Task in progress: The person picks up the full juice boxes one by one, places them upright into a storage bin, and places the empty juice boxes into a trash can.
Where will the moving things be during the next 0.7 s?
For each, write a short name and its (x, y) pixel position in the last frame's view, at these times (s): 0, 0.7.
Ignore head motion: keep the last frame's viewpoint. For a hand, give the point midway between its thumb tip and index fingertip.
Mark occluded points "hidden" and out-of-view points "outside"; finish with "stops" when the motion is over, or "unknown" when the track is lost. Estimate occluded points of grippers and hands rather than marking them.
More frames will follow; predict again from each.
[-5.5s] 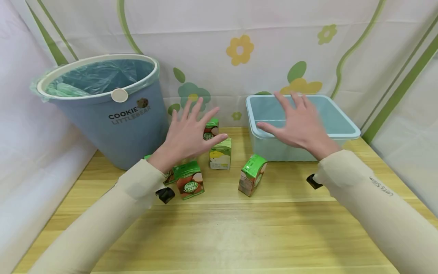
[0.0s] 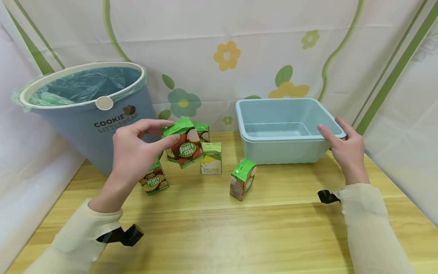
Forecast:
red and green juice box: (183, 142) (204, 123)
left hand: (174, 129) (198, 107)

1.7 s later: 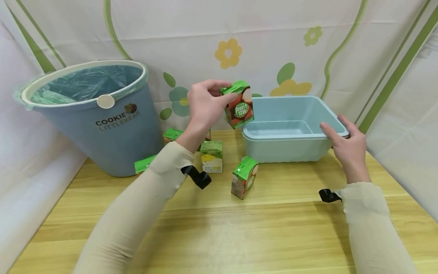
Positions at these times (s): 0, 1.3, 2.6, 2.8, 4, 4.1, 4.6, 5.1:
red and green juice box: (239, 105) (271, 114) (277, 130) (277, 130) (269, 132) stops
left hand: (235, 88) (270, 100) (273, 125) (271, 127) (253, 114) (248, 115) (224, 129) (238, 159)

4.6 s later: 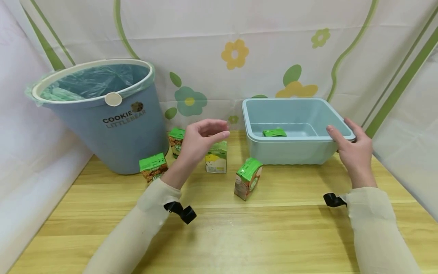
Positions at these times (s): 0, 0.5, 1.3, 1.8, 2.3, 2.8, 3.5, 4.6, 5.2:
red and green juice box: (248, 179) (248, 179) (248, 179) (246, 180) (246, 181) (255, 168) (262, 131) (271, 106) (271, 107)
left hand: (228, 129) (242, 160) (247, 173) (242, 175) (241, 175) (246, 158) (249, 116) (262, 96) (266, 98)

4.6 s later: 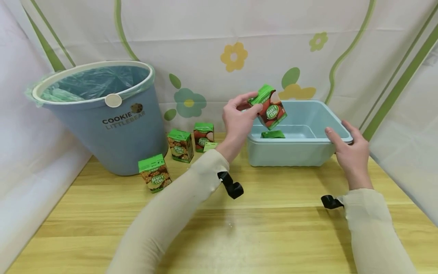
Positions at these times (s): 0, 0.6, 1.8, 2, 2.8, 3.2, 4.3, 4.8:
red and green juice box: (269, 107) (269, 109) (271, 123) (272, 123) (273, 127) (265, 128) stops
left hand: (261, 98) (265, 100) (271, 115) (271, 117) (274, 121) (277, 119) (258, 129) (226, 138)

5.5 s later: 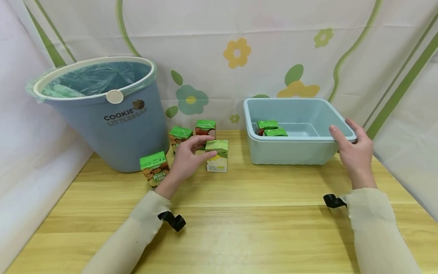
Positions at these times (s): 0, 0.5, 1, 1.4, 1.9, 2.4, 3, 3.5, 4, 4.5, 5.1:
yellow and light green juice box: (217, 156) (218, 156) (218, 157) (218, 157) (220, 158) (225, 152) (234, 135) (232, 122) (253, 107) (279, 106) (294, 111)
left hand: (216, 145) (212, 148) (213, 149) (212, 150) (213, 150) (215, 146) (220, 127) (219, 114) (242, 99) (270, 99) (290, 103)

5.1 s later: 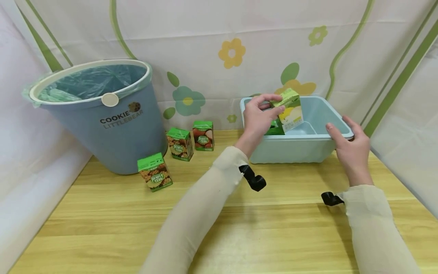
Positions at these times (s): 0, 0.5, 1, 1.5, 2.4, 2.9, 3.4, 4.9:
yellow and light green juice box: (289, 110) (292, 113) (292, 116) (292, 120) (294, 128) stops
left hand: (285, 102) (290, 106) (290, 109) (288, 113) (295, 124) (302, 114) (296, 103) (177, 107)

